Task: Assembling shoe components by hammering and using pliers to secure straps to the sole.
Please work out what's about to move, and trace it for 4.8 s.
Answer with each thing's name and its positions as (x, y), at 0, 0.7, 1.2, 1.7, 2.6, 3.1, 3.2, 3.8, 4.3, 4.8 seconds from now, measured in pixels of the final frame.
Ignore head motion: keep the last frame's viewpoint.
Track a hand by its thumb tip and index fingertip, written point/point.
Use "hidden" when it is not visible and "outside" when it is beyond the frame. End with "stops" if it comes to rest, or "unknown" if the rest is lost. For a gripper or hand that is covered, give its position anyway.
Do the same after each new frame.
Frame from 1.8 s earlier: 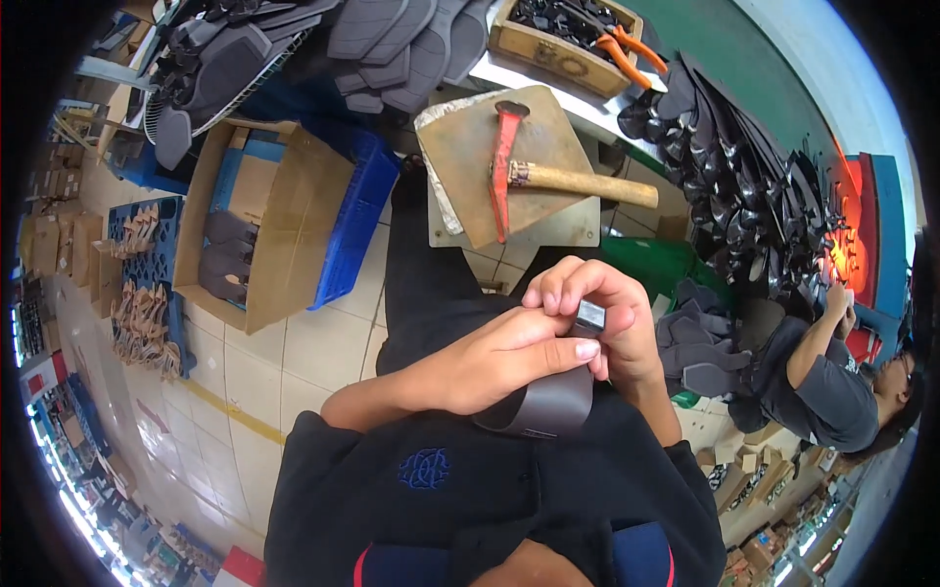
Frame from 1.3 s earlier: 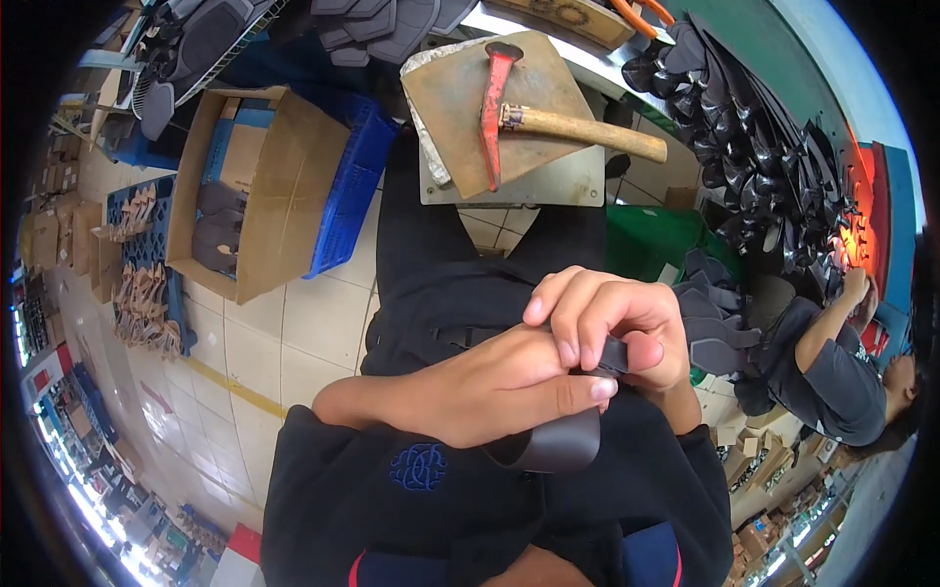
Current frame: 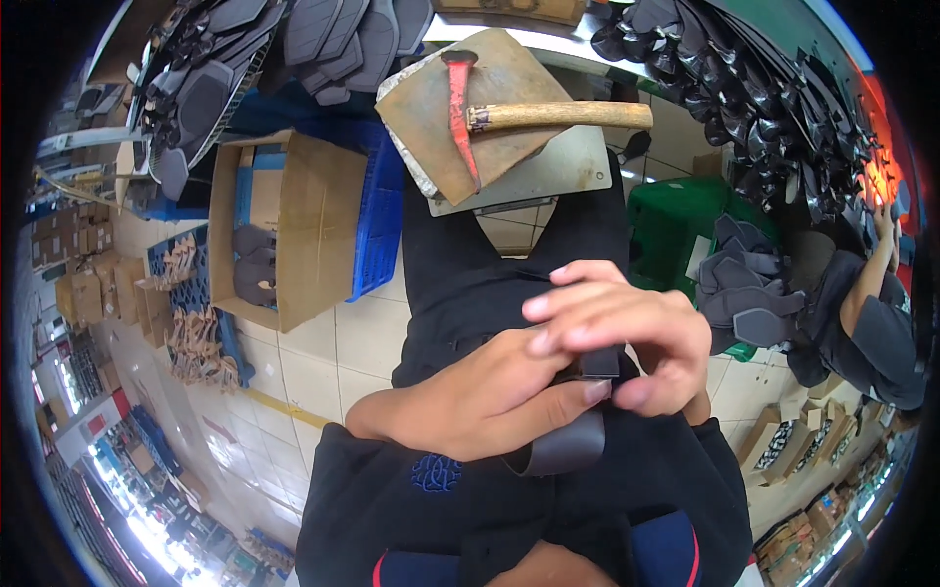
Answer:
red-headed hammer with wooden handle: (521, 114) (521, 114) (521, 114) (521, 114) (701, 270) (675, 195) (667, 181) (712, 153) (732, 97) (682, 93)
black heeled shoe sole: (566, 437) (577, 282) (328, 17) stops
small black heel tip: hidden hidden hidden hidden hidden hidden hidden outside (567, 72) (541, 112)
left hand: (599, 397)/(614, 371) (556, 295)/(573, 252) outside unknown
right hand: (630, 387)/(571, 314) (654, 204)/(649, 174) (841, 115)/(855, 128) unknown

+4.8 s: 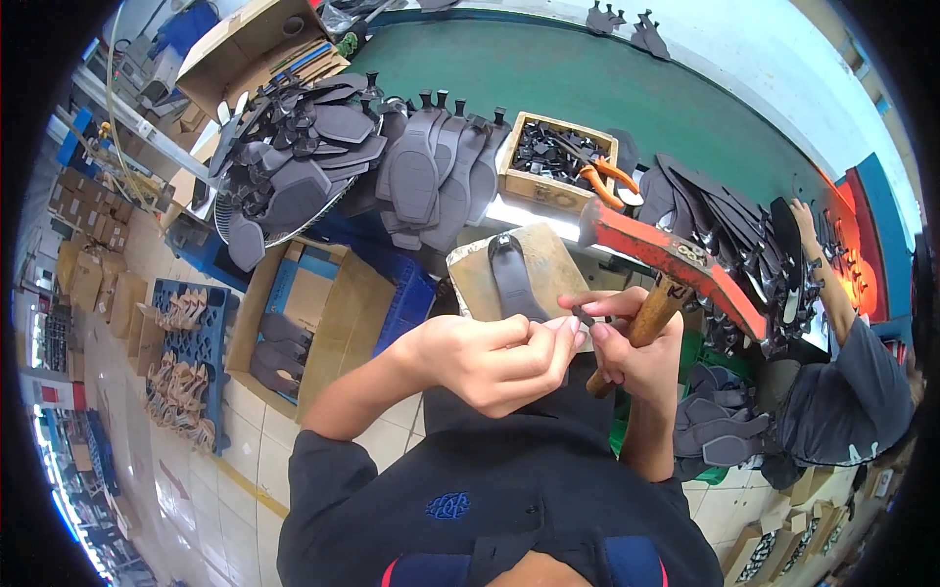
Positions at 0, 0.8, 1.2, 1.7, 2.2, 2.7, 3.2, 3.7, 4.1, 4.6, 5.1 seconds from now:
red-headed hammer with wooden handle: (660, 304) (602, 248) (622, 283) (548, 226) (530, 252) (592, 253) (552, 267) (607, 252) (544, 303) stops
black heeled shoe sole: (517, 293) (517, 293) (517, 293) (529, 324) (531, 328) (530, 332) (536, 332) (535, 352) (530, 451) (524, 500) (533, 510)
small black heel tip: (582, 316) (544, 276) (551, 302) (512, 245) (510, 252) (515, 256) (522, 275) (529, 297) (559, 382) (604, 479) (613, 490)
left hand: (544, 350)/(562, 333) (538, 290)/(534, 259) (541, 319)/(536, 290) (518, 264)/(503, 249) (515, 271)/(504, 250) (520, 270)/(520, 253) (526, 287)/(494, 222) (527, 306)/(530, 286) (557, 410)/(571, 413) (580, 499)/(584, 504) (579, 513)/(584, 512)
right hand: (589, 328)/(588, 303) (550, 275)/(550, 273) (558, 310)/(554, 293) (524, 250)/(523, 234) (529, 265)/(523, 247) (580, 281)/(577, 253) (558, 297)/(561, 280) (591, 279)/(589, 244) (555, 363)/(538, 329) (601, 491)/(588, 454) (609, 501)/(601, 466)

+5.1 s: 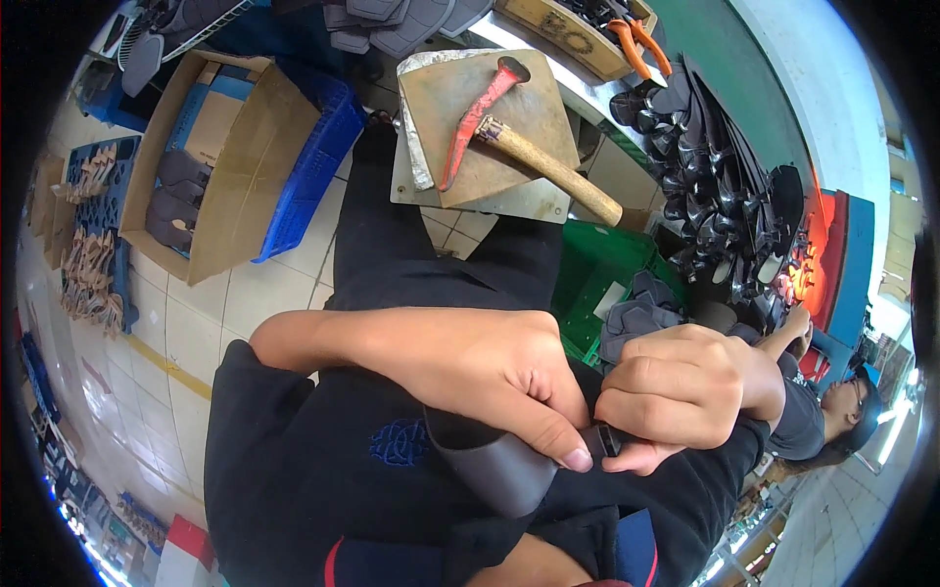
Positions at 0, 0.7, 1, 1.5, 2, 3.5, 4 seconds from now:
orange-handled pliers: (632, 35) (625, 26) (633, 28) (686, 284) (623, 252) (644, 313) (634, 1)
black heeled shoe sole: (507, 464) (469, 295) (479, 294) (486, 336) (513, 347) (495, 378) (488, 377)
small black heel tip: (608, 439) (495, 186) (497, 189) (519, 238) (543, 245) (531, 271) (528, 277)
left hand: (561, 465)/(556, 454) (506, 214)/(506, 241) (502, 226)/(507, 240) (533, 281)/(536, 307) (554, 281)/(550, 312) (547, 314)/(537, 336) (542, 321)/(528, 341)
right hand: (602, 454)/(603, 407) (621, 49)/(644, 45) (635, 44)/(640, 43) (673, 316)/(602, 272) (628, 302)/(626, 257) (623, 364)/(629, 279) (625, 2)/(632, 2)

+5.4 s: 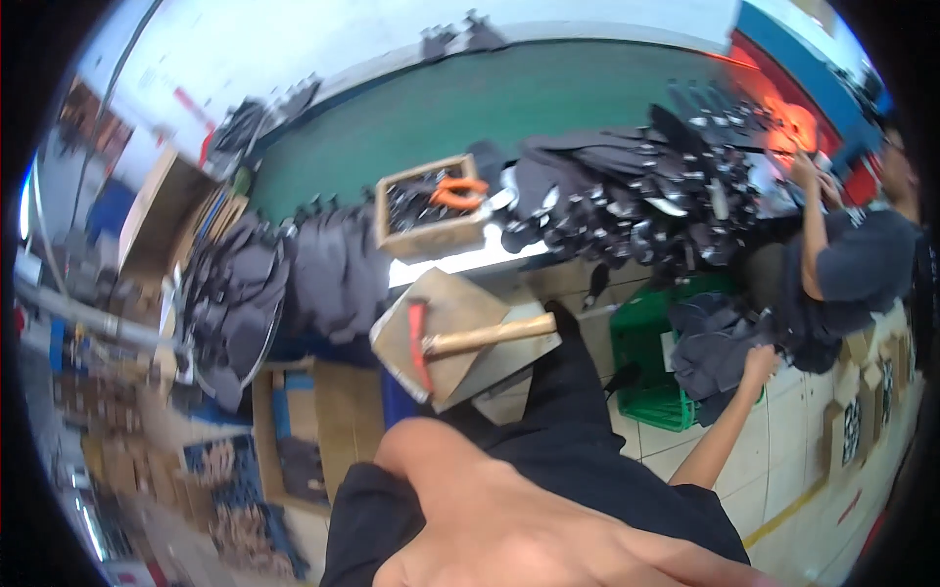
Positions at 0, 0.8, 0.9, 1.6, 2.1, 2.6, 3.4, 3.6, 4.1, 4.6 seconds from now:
red-headed hammer with wooden handle: (467, 340) (467, 340) (467, 340) (519, 344) (641, 356) (584, 308) (523, 300) (493, 264) (426, 273) (441, 294)
black heeled shoe sole: hidden hidden (700, 128) (446, 397) (435, 371) (435, 371) (435, 371) (438, 369) (469, 369) (488, 374)
small black heel tip: hidden hidden hidden hidden hidden (402, 193) (441, 351) (433, 293) (419, 298) (434, 311)
left hand: outside (498, 348)/(513, 302) (473, 326)/(463, 270) (426, 348)/(405, 315) (412, 222)/(406, 218) (403, 200)/(401, 192) (429, 361)/(406, 342) (422, 302)/(388, 269) (432, 308)/(423, 293) (441, 316)/(433, 302)
right hand: (766, 353)/(774, 352) (757, 171)/(763, 148) (739, 152)/(729, 114) (541, 328)/(558, 329) (618, 361)/(625, 375) (560, 310)/(562, 324) (446, 353)/(441, 330) (447, 304)/(446, 293) (427, 298)/(424, 286) (447, 309)/(427, 289)

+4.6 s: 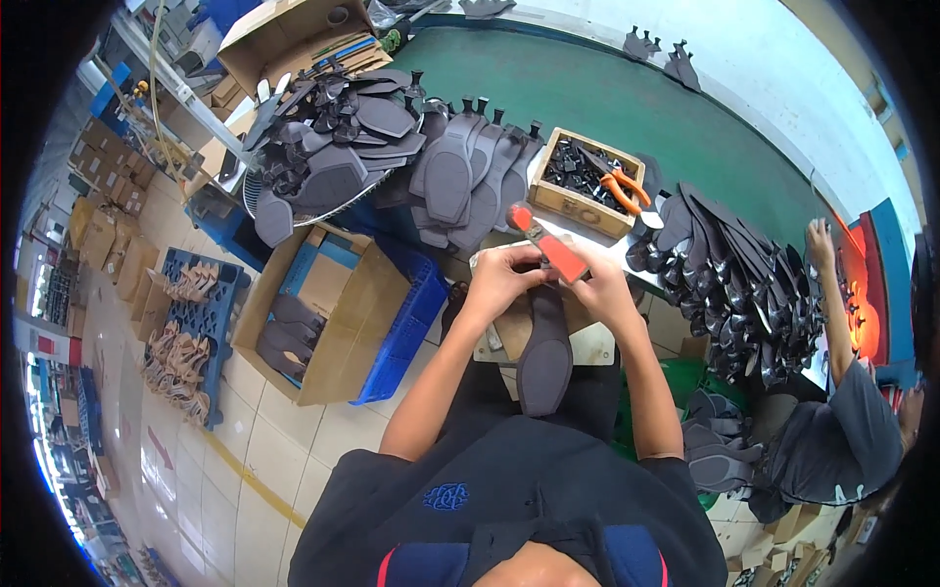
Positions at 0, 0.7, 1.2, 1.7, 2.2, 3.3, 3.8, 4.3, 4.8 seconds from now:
red-headed hammer with wooden handle: (558, 257) (603, 277) (694, 284) (593, 287) (554, 295) (569, 301) stops
black heeled shoe sole: (545, 349) (546, 341) (545, 347) (557, 345) (560, 448) (541, 274) (467, 182) stops
small black heel tip: (545, 267) (546, 262) (547, 265) (563, 310) (584, 377) (584, 203) hidden hidden hidden
left hand: (547, 276)/(545, 259) (548, 274)/(546, 264) (551, 289)/(536, 234) (555, 297)/(548, 259) (582, 405)/(589, 409) (545, 275)/(542, 231) (526, 217)/(523, 177) (570, 245)/(588, 205) (551, 247)/(560, 209)
right hand: (559, 274)/(555, 245) (597, 305)/(602, 280) (646, 306)/(654, 268) (612, 306)/(611, 279) (570, 316)/(560, 278) (695, 322)/(695, 313) (656, 220)/(659, 211) (673, 205)/(674, 205) (679, 218)/(676, 206)

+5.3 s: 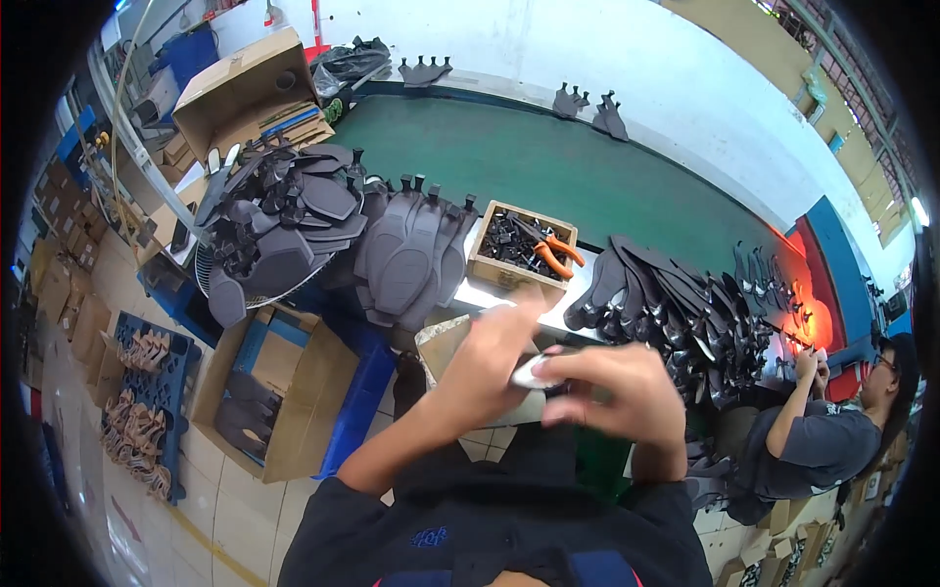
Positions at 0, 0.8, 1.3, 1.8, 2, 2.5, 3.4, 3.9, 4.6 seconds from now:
red-headed hammer with wooden handle: (569, 401) (648, 449) (617, 421) (597, 327) (604, 344) (526, 304) (487, 332) (516, 339) (618, 348)
black heeled shoe sole: (538, 376) (524, 390) (520, 404) (520, 404) (520, 404) (503, 389) (500, 402) stops
small black heel tip: hidden hidden hidden (546, 331) (537, 343) (475, 325) hidden hidden (480, 333)
left hand: (535, 370)/(533, 287) (504, 307)/(476, 276) (497, 233)/(493, 228) (534, 342)/(536, 329) (520, 361)/(522, 345) (484, 332)/(475, 315) (480, 342)/(477, 320) (483, 342)/(481, 325) (488, 354)/(451, 293)
right hand: (562, 367)/(558, 341) (621, 449)/(624, 465) (604, 420)/(597, 422) (553, 342)/(549, 317) (543, 356)/(539, 338) (502, 319)/(501, 302) (493, 343)/(492, 327) (528, 364)/(529, 338) (573, 370)/(583, 328)

